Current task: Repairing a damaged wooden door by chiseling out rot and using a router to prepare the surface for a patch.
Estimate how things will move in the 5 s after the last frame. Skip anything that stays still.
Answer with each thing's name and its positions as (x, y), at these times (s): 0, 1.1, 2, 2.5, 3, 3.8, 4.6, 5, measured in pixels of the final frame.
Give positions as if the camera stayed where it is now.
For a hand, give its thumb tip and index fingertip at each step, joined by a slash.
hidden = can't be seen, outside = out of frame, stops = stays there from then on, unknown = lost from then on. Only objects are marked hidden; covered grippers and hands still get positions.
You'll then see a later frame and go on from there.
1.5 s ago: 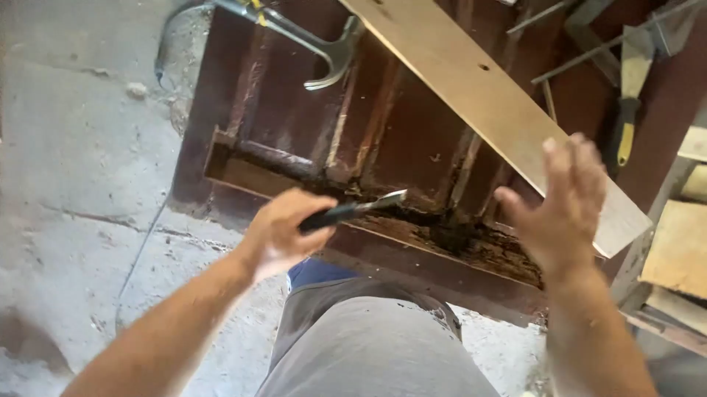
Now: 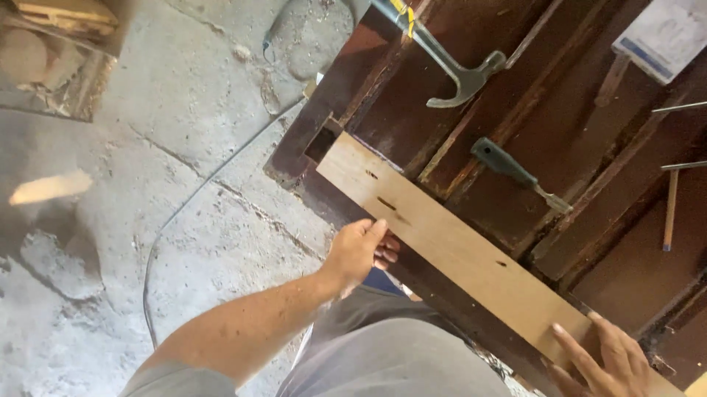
light wooden plank: (486, 270) (466, 250) (499, 247) (509, 234) (515, 232) (492, 249) (488, 256) (479, 248)
left hand: (382, 224)/(393, 241) (383, 214)/(384, 210) (405, 162)/(400, 105) (358, 97)/(335, 69) (373, 90)/(345, 62) (367, 97)/(326, 71) (330, 105)/(312, 84) (331, 112)/(299, 100)
right hand: (553, 360)/(560, 329) (523, 326)/(528, 294) (695, 336)/outside outside outside (592, 274)/(640, 259) (583, 263)/(630, 248) (577, 264)/(623, 251)

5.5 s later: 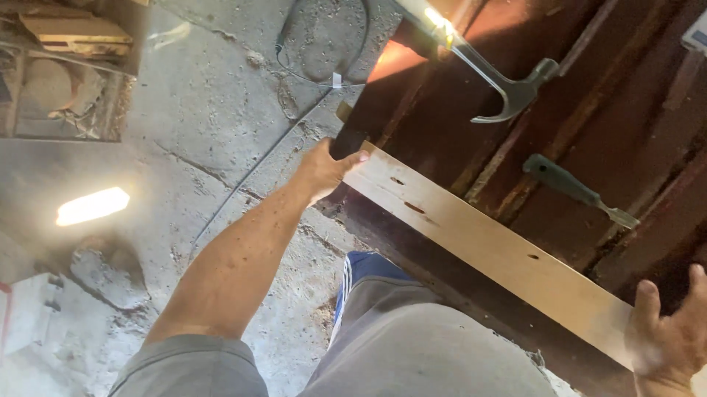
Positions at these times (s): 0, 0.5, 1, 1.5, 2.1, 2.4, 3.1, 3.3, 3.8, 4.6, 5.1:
light wooden plank: (519, 268) (503, 253) (401, 211) (405, 222) (414, 232) (475, 234) (466, 205) (478, 207) (486, 210) (483, 218) (486, 218)
left hand: (370, 153)/(325, 138) (360, 154)/(337, 150) (348, 146)/(329, 146) (345, 147)/(331, 148) (354, 153)/(336, 150) (345, 139)/(339, 143) (348, 140)/(339, 129) (357, 145)/(343, 132) (362, 149)/(344, 140) (362, 148)/(343, 140) (385, 198)/(398, 148)
right hand: (640, 284)/(693, 267) (387, 183)/(393, 148) (365, 170)/(379, 128) (368, 174)/(380, 150) (380, 169)/(386, 158) (370, 162)/(380, 147) (453, 174)/(482, 159) (490, 176)/(514, 167) (510, 191)/(523, 183) (505, 192)/(505, 200) (474, 203)/(495, 196)

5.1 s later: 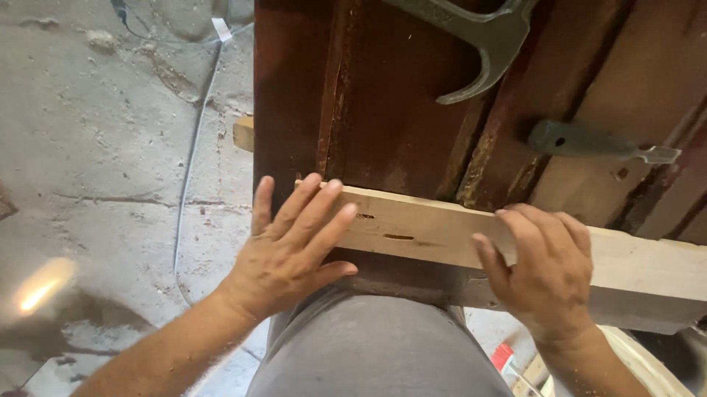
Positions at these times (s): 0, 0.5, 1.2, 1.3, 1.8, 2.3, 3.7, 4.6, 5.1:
chisel with dark handle: (604, 144) (604, 144) (604, 144) (604, 144) (604, 144) (604, 144) (604, 144) (406, 306) (350, 275)
light wooden plank: (497, 240) (495, 243) (498, 245) (498, 245) (492, 249) (486, 271) (494, 328) stops
left hand: (362, 267)/(352, 206) (364, 256)/(367, 196) (334, 253)/(355, 192) (334, 250)/(353, 193) (330, 263)/(358, 202) (317, 284)/(350, 230) (220, 332)/(209, 295) (316, 396)/(311, 326) (327, 315)/(346, 292)
right hand: (477, 232)/(502, 212) (474, 218)/(499, 199) (473, 268)/(504, 226) (477, 270)/(500, 227) (479, 277)/(499, 237) (471, 302)/(487, 259) (567, 228)/(640, 204) (399, 342)/(384, 333) (385, 367)/(392, 345)

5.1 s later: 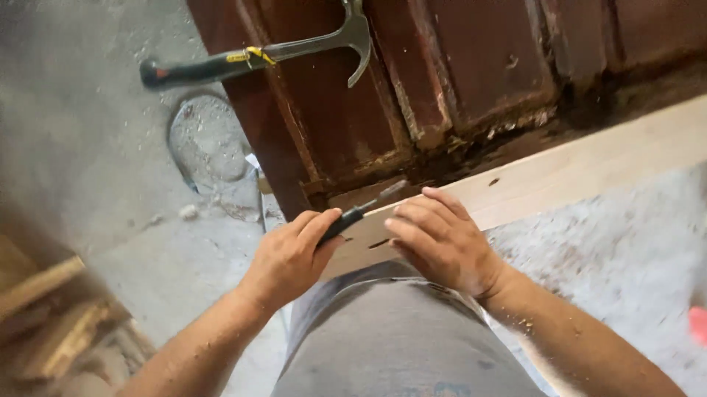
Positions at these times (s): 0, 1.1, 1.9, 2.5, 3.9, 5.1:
chisel with dark handle: (353, 215) (341, 179) (363, 169) (325, 183) (350, 173) (312, 192)
left hand: (341, 239)/(341, 213) (324, 197)/(337, 173) (337, 190)/(354, 167) (309, 202)/(318, 177) (333, 184)/(338, 167) (291, 211)/(299, 188)
right hand: (389, 246)/(382, 225) (338, 218)/(351, 173) (337, 206)/(365, 167) (328, 214)/(335, 178) (336, 206)/(341, 177) (319, 217)/(316, 190)

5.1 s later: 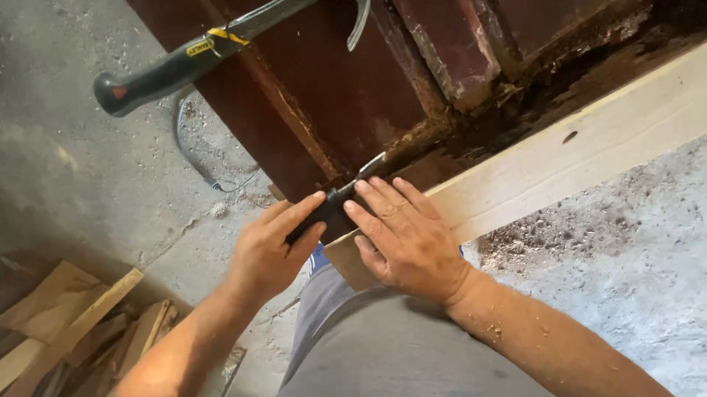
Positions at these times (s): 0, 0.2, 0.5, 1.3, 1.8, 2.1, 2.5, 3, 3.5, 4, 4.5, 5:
chisel with dark handle: (338, 196) (338, 192) (340, 183) (358, 177) (326, 206) (293, 245) (283, 248) (267, 212) (375, 270) (335, 235) (308, 211) (305, 228)
claw hammer: (243, 29) (243, 29) (243, 29) (243, 29) (243, 29) (243, 29) (243, 29) (243, 29) (243, 29) (221, 30) outside outside
left hand: (319, 226)/(322, 198) (317, 221)/(320, 198) (321, 210)/(327, 189) (336, 201)/(344, 179) (307, 239)/(306, 208) (277, 279)/(271, 245) (261, 288)/(259, 241) (212, 250)/(243, 192) (283, 314)/(336, 280) (247, 30)/outside outside (303, 145)/(338, 140)
right hand: (353, 234)/(343, 203) (351, 234)/(339, 200) (350, 232)/(336, 195) (356, 228)/(345, 190) (354, 236)/(348, 206) (350, 243)/(355, 217) (349, 259)/(356, 229) (288, 283)/(312, 247) (344, 291)/(342, 250) (297, 243)/(341, 231) (267, 230)/(309, 220) (272, 246)/(310, 235)

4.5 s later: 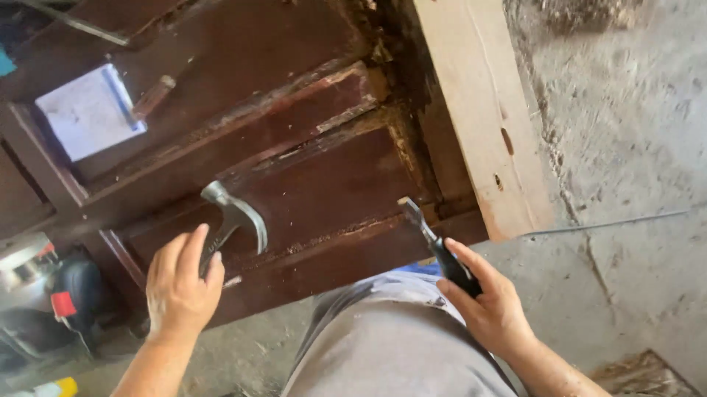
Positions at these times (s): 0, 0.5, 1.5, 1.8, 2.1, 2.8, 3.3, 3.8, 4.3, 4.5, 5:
chisel with dark handle: (440, 247) (454, 255) (431, 199) (430, 199) (429, 198) (426, 179) (419, 165) (419, 168) (440, 221) (445, 235) (435, 294)
left hand: (212, 254)/(204, 232) (373, 240)/(375, 213) (375, 174)/(384, 150) (374, 173)/(384, 144) (371, 167)/(385, 142) (373, 172)/(384, 145) (373, 177)/(387, 148) (373, 177)/(384, 147) (370, 174)/(383, 152) (372, 176)/(383, 154) (409, 269)/(416, 242)
right hand: (444, 288)/(449, 249) (460, 291)/(462, 253) (434, 234)/(439, 197) (433, 233)/(440, 199) (434, 234)/(439, 198) (426, 211)/(434, 174) (418, 199)/(422, 162) (422, 200)/(426, 161) (446, 254)/(448, 219) (449, 274)/(455, 236) (458, 346)/(430, 298)

